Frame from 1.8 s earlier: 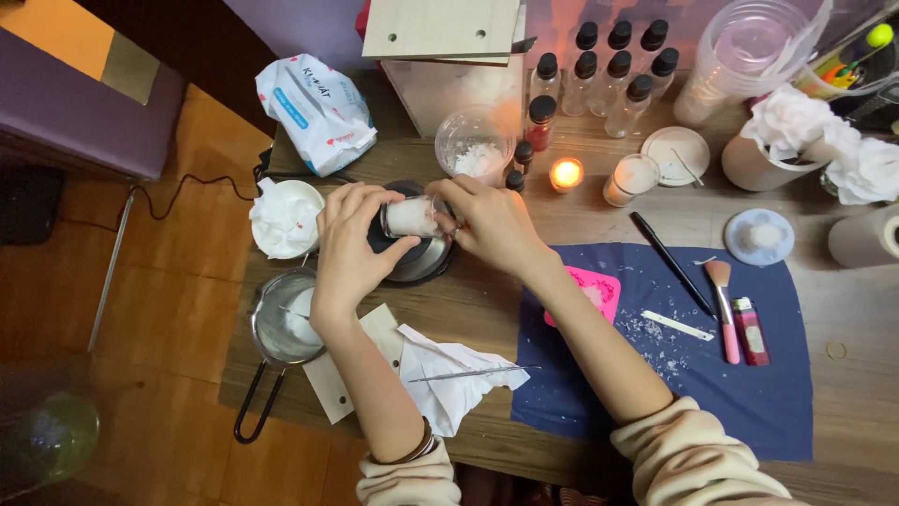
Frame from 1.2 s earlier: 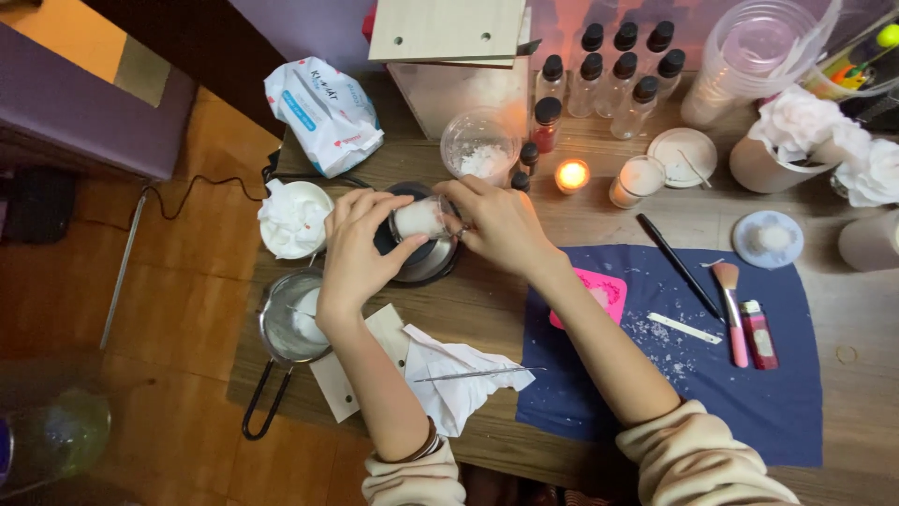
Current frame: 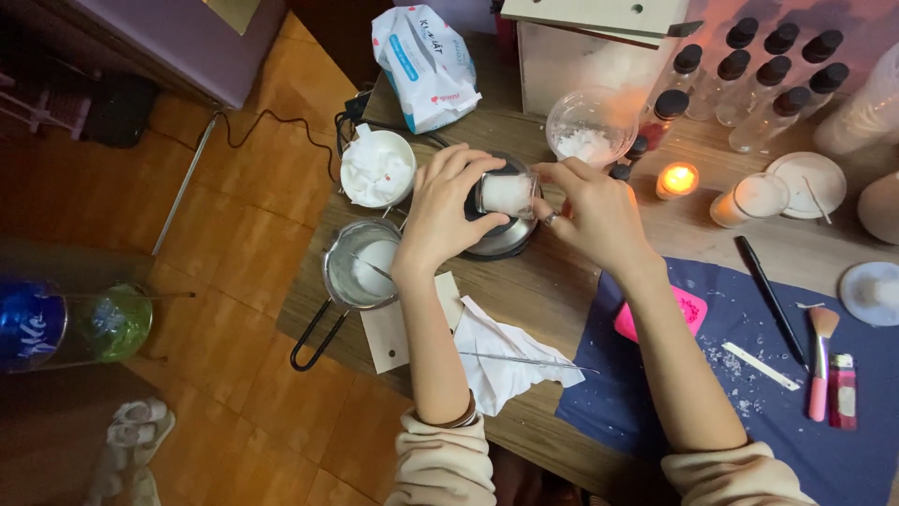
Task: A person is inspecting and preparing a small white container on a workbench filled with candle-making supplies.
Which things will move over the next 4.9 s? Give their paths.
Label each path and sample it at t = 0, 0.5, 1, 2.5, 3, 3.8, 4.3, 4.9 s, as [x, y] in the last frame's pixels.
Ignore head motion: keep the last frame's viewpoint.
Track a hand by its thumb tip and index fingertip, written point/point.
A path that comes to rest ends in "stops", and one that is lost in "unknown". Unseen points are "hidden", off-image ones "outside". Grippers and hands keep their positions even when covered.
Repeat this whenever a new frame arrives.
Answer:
right hand: [534, 202]/[536, 176] [536, 201]/[539, 172] [541, 203]/[541, 170] [535, 196]/[535, 165] [537, 194]/[536, 170] [539, 204]/[536, 165] [539, 202]/[536, 164] [538, 194]/[540, 157]

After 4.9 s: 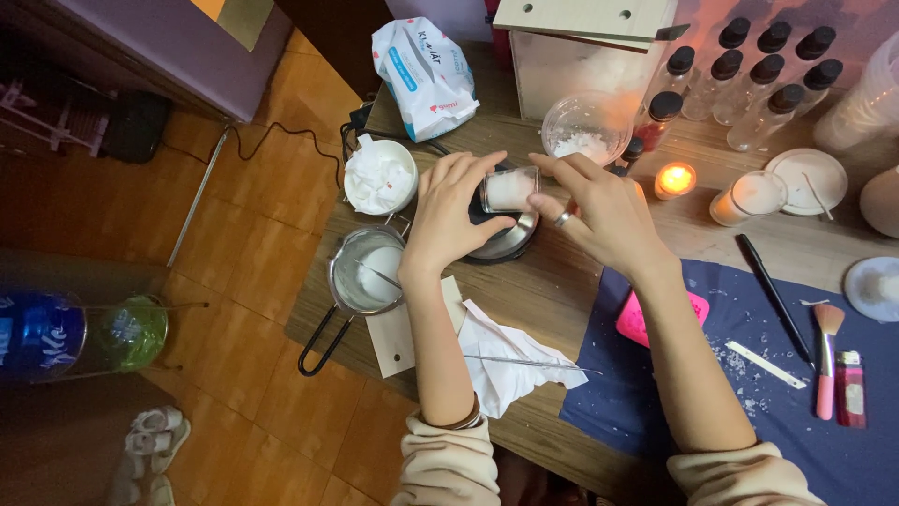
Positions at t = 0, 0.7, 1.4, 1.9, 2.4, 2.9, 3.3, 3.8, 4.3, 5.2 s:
small glass jar of white wax: [508, 190] [509, 194] [509, 194] [508, 194] [525, 187] [534, 234] [531, 248] [533, 258] [500, 277] [489, 295]
left hand: [510, 224]/[505, 159] [510, 224]/[504, 176] [510, 225]/[506, 172] [510, 225]/[507, 176] [506, 182]/[521, 148] [518, 237]/[522, 187] [470, 252]/[525, 209] [466, 264]/[527, 221] [437, 289]/[485, 245] [439, 283]/[439, 259]
right hand: [532, 196]/[534, 161] [537, 221]/[533, 163] [532, 225]/[531, 166] [529, 224]/[532, 169] [563, 228]/[569, 137] [554, 259]/[529, 194] [555, 256]/[529, 204] [559, 258]/[541, 208] [535, 274]/[549, 262] [514, 278]/[517, 278]

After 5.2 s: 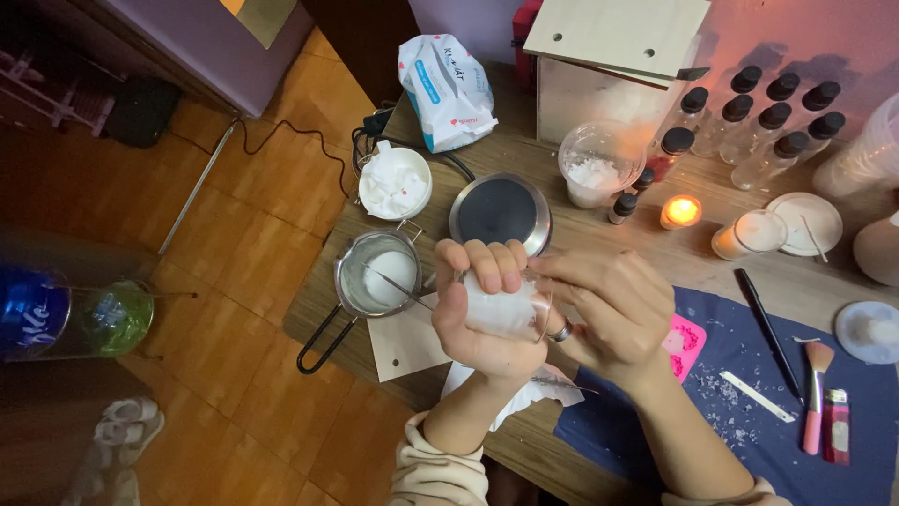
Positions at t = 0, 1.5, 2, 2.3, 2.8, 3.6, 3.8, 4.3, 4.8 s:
small glass jar of white wax: [503, 305] [517, 284] [513, 277] [498, 287] [503, 296] [537, 208] [529, 214] stops
left hand: [454, 290]/[456, 267] [476, 273]/[525, 232] [478, 294]/[501, 198] [441, 263]/[453, 233] [442, 265]/[450, 240] [536, 226]/[532, 179] [525, 235]/[524, 193] [524, 234]/[522, 197] [502, 188]/[505, 197]
right hand: [531, 291]/[532, 291] [528, 314]/[519, 251] [531, 320]/[533, 249] [520, 320]/[514, 254] [517, 329]/[519, 267] [533, 239]/[539, 181] [532, 239]/[529, 189] [530, 241]/[524, 189] [529, 241]/[533, 183]

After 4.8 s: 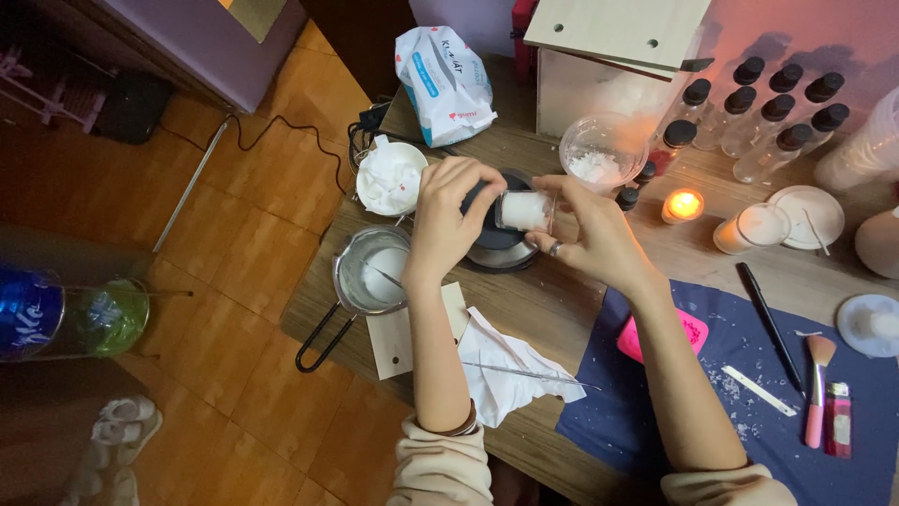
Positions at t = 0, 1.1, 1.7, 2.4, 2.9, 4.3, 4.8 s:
left hand: [502, 184]/[505, 193] [518, 235]/[523, 189] stops

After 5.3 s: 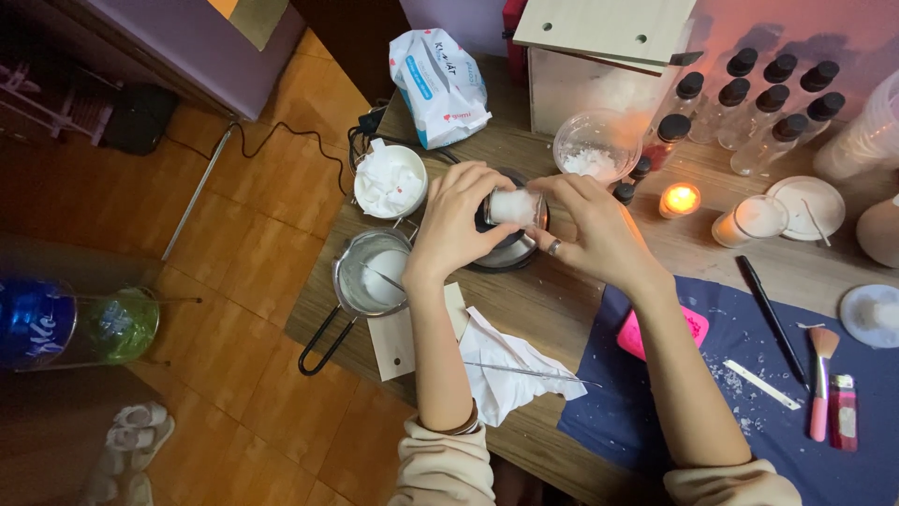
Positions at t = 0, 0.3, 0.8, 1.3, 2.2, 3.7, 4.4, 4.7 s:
right hand: [526, 235]/[526, 185] [526, 229]/[525, 182] [529, 237]/[527, 183] [526, 231]/[529, 173] [527, 221]/[536, 186] [531, 224]/[542, 177] [530, 241]/[535, 189] [533, 236]/[539, 184]

